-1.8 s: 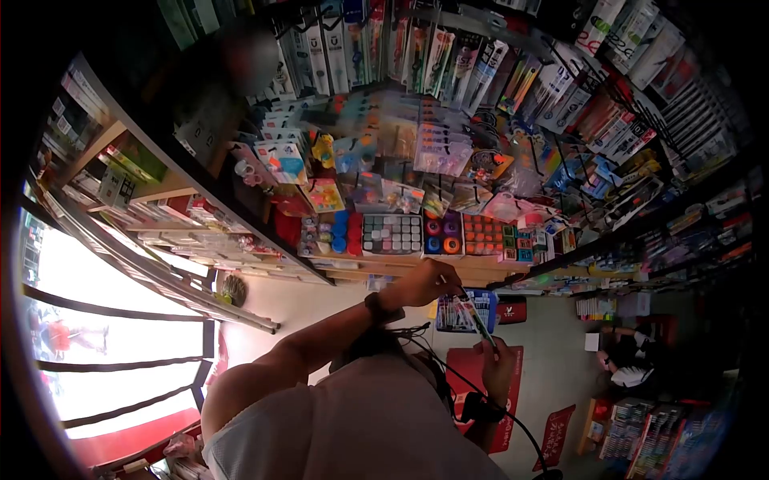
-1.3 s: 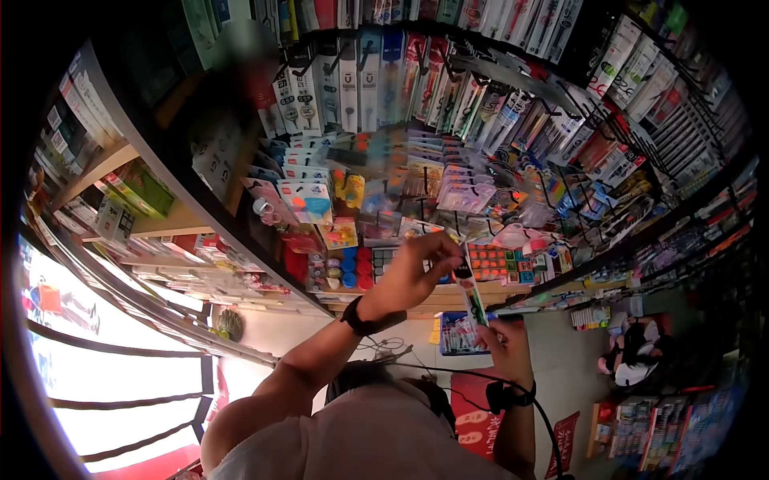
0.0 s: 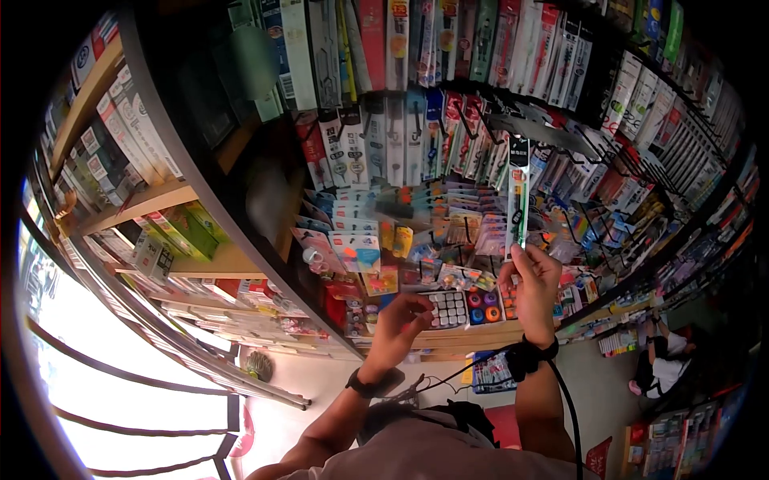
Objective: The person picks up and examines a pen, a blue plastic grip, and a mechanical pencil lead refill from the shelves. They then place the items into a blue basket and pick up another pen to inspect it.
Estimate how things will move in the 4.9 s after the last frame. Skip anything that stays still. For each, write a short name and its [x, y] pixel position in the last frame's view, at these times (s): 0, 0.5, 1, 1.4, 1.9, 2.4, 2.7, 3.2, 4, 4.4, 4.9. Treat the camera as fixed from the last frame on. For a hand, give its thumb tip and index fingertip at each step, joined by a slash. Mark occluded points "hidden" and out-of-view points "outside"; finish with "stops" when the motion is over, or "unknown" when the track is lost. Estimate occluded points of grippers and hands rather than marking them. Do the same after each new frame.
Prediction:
green pen pack with black header: [518, 196] [500, 185] [506, 168] [506, 168] [506, 168] [506, 168] [506, 168] [506, 168] [506, 168] hidden hidden
green pen pack with black header: hidden hidden hidden hidden hidden hidden hidden [499, 372] [555, 256] [556, 204] [536, 192]
left hand: [428, 314]/[428, 305] [390, 314]/[390, 305] [384, 313]/[383, 305] [438, 323]/[440, 316] [517, 362]/[520, 359] [492, 390]/[489, 390] [489, 387]/[485, 386] [499, 379]/[496, 380] [506, 331]/[499, 313] [475, 347]/[470, 328] [467, 346]/[463, 330]
right hand: [516, 244]/[509, 265] [495, 216]/[486, 240] [493, 204]/[482, 234] [541, 289]/[531, 301] [557, 414]/[555, 417] [530, 405]/[533, 407] [505, 413]/[506, 415] [525, 410]/[529, 407] [566, 282]/[556, 292] [563, 221]/[547, 239] [542, 208]/[523, 222]

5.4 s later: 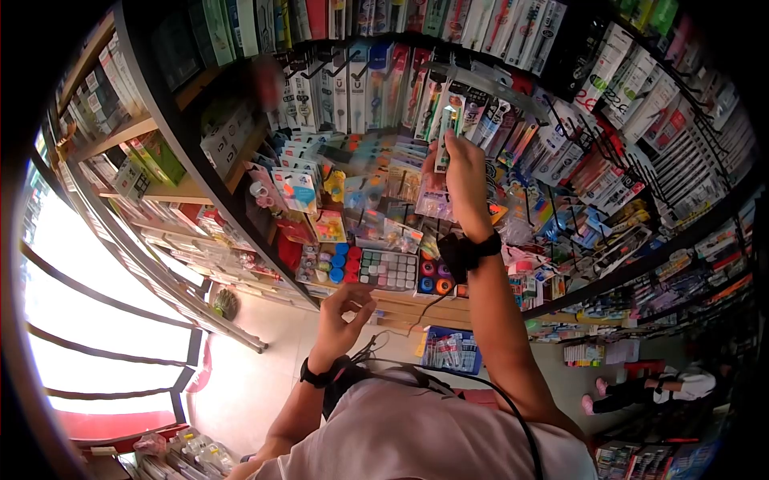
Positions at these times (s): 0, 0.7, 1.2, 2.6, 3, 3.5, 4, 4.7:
pen pack with red header: hidden hidden hidden [441, 346] [461, 346] [498, 355] [492, 353] [485, 377]
left hand: [371, 303]/[369, 288] [373, 310]/[370, 297] [402, 325]/[406, 315] [431, 351]/[431, 351] [457, 350]/[457, 350] [496, 358]/[495, 353] [488, 358]/[487, 355] [482, 377]/[480, 377]
right hand: [452, 128]/[432, 146] [447, 130]/[437, 150] [501, 257]/[507, 245] [442, 424]/[445, 428] [451, 416]/[456, 419] [497, 369]/[499, 365] [494, 364]/[494, 364] [481, 388]/[484, 387]

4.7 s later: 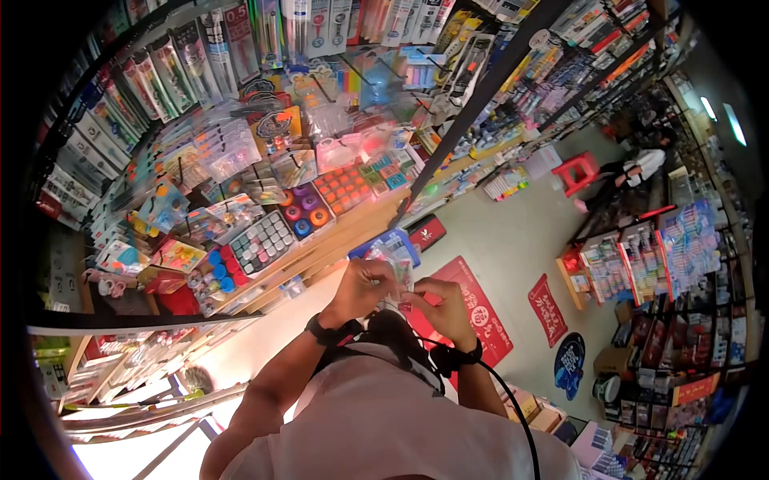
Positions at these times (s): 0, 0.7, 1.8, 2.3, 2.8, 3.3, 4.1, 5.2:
pen pack with red header: [402, 282] [383, 294] [348, 293] [334, 259] [398, 219] [403, 198] [403, 199] [392, 191]
left hand: [398, 284]/[396, 286] [376, 295]/[375, 294] [351, 294]/[349, 289] [338, 257]/[334, 254] [400, 217]/[395, 214] [409, 198]/[403, 194] [406, 199]/[403, 195] [386, 185]/[382, 184]
right hand: [407, 295]/[410, 291] [384, 305]/[393, 304] [358, 307]/[361, 299] [400, 153]/[408, 144] [409, 151]/[409, 158] [414, 149]/[410, 154] [414, 148]/[410, 152] [417, 189]/[414, 187]

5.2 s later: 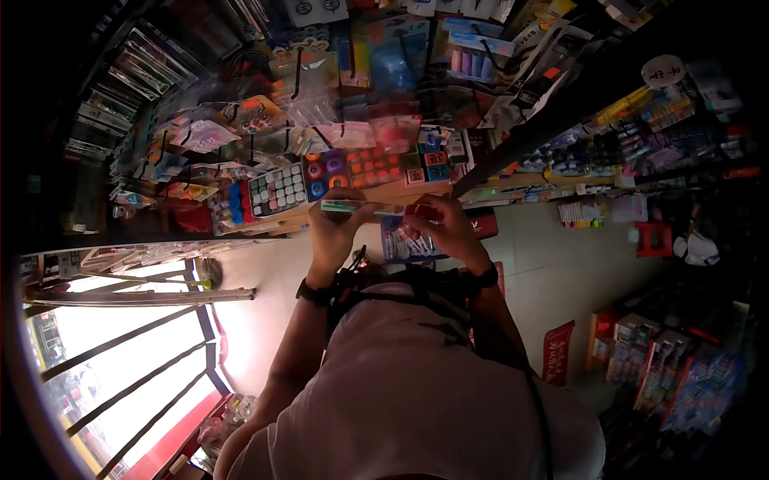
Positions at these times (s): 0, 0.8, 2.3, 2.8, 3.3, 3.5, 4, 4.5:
pen pack with red header: [375, 209] [393, 204] [287, 109] [406, 117] [439, 108] [431, 106] [375, 93] [292, 88]
left hand: [367, 201]/[365, 197] [373, 242]/[373, 235] [295, 163]/[300, 182] [379, 168]/[379, 187] [412, 175]/[413, 187] [406, 175]/[408, 191] [363, 175]/[364, 190] [296, 175]/[308, 190]
right hand: [407, 217]/[410, 210] [410, 171]/[412, 182] [381, 182]/[378, 183] [407, 180]/[398, 166] [427, 146]/[429, 154] [421, 141]/[421, 149] [366, 136]/[375, 146] [286, 165]/[291, 162]

